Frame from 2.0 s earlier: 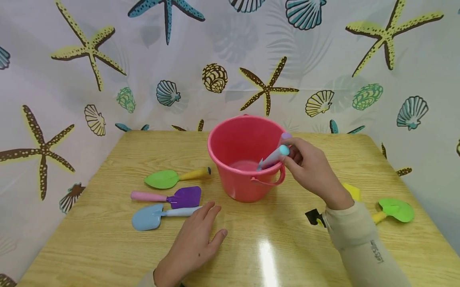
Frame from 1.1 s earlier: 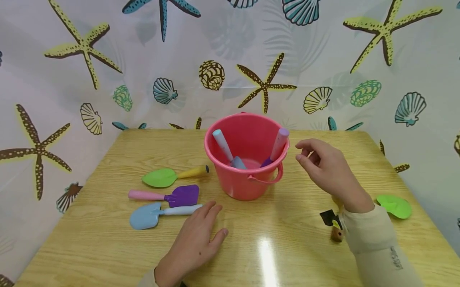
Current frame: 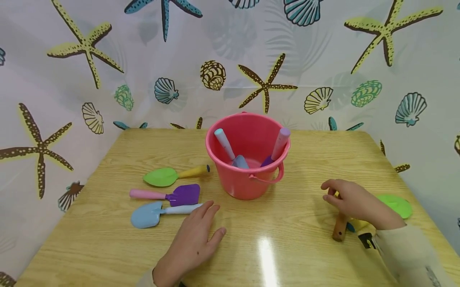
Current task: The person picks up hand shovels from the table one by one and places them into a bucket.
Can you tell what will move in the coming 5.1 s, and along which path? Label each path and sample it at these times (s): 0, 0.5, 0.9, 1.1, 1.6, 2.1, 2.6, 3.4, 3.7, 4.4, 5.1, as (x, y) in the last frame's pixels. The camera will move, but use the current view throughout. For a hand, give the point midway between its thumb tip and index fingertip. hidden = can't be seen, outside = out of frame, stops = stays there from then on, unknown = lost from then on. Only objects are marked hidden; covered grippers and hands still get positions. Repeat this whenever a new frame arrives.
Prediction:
yellow shovel with wooden handle: (341, 222) (341, 222) (346, 210) (346, 210) (339, 199) (324, 197) (336, 183) (346, 182) (350, 179) (354, 175) (360, 160)
right hand: (318, 191) (331, 205) (334, 218) (332, 220) (318, 209) (316, 196) (330, 183) (338, 182) (340, 180) (345, 177) (357, 156)

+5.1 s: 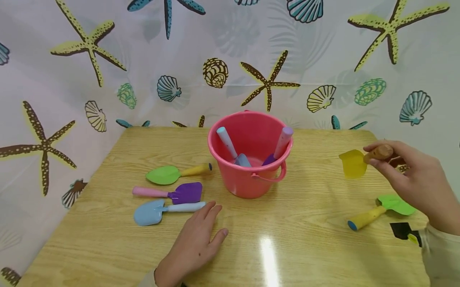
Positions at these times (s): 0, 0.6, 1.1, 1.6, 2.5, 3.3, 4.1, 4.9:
yellow shovel with wooden handle: (366, 159) (362, 143) (340, 137) (300, 149) (276, 158) (277, 155) (273, 164) (261, 164)
right hand: (361, 155) (375, 137) (352, 144) (313, 159) (288, 166) (287, 166) (277, 167) (275, 167)

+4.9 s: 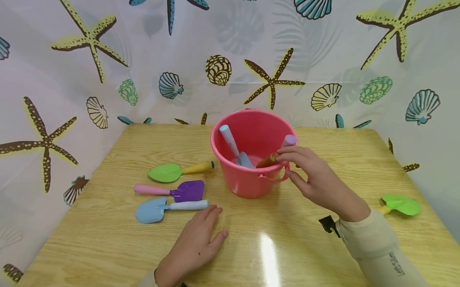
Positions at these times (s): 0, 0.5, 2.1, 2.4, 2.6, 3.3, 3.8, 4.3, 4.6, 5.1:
green shovel with yellow handle: (387, 208) (387, 208) (387, 208) (387, 208) (387, 208) (387, 208) (387, 217) (392, 217) (392, 217) (388, 214)
right hand: (280, 167) (281, 169) (312, 175) (325, 181) (335, 187) (354, 203) (358, 206) (357, 211) stops

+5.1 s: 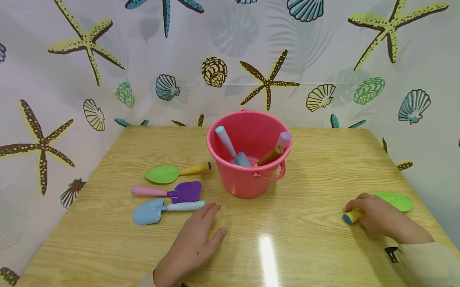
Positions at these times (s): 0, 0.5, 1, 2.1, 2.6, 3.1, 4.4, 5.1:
green shovel with yellow handle: (375, 209) (374, 207) (375, 203) (360, 179) (364, 169) (367, 151) (325, 142) (286, 143)
right hand: (349, 211) (344, 212) (345, 205) (346, 179) (359, 162) (380, 144) (345, 144) (298, 142)

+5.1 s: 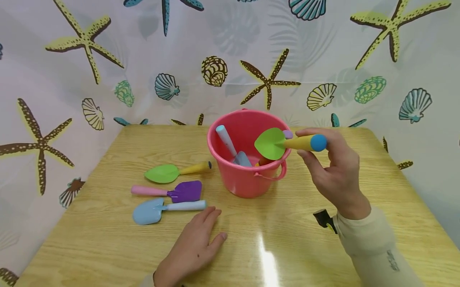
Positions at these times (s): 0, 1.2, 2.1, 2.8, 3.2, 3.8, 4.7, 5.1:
green shovel with yellow handle: (288, 143) (270, 155) (260, 162) stops
right hand: (300, 142) (275, 147) (273, 152) (279, 153) (280, 159) (276, 175) (282, 199) (283, 202)

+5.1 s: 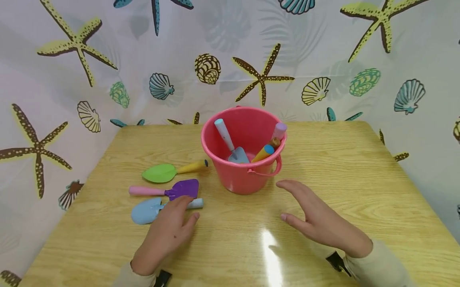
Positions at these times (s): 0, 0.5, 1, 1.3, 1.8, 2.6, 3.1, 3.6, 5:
light blue shovel: (162, 206) (162, 206) (162, 206) (162, 207) (162, 208) (162, 205) (159, 200) (152, 183) (146, 176)
left hand: (199, 201) (188, 198) (194, 200) (198, 201) (202, 200) (201, 198) (187, 188) (165, 178) (139, 161)
right hand: (278, 196) (277, 199) (276, 200) (277, 200) (276, 202) (278, 204) (278, 205) (280, 203) (281, 205)

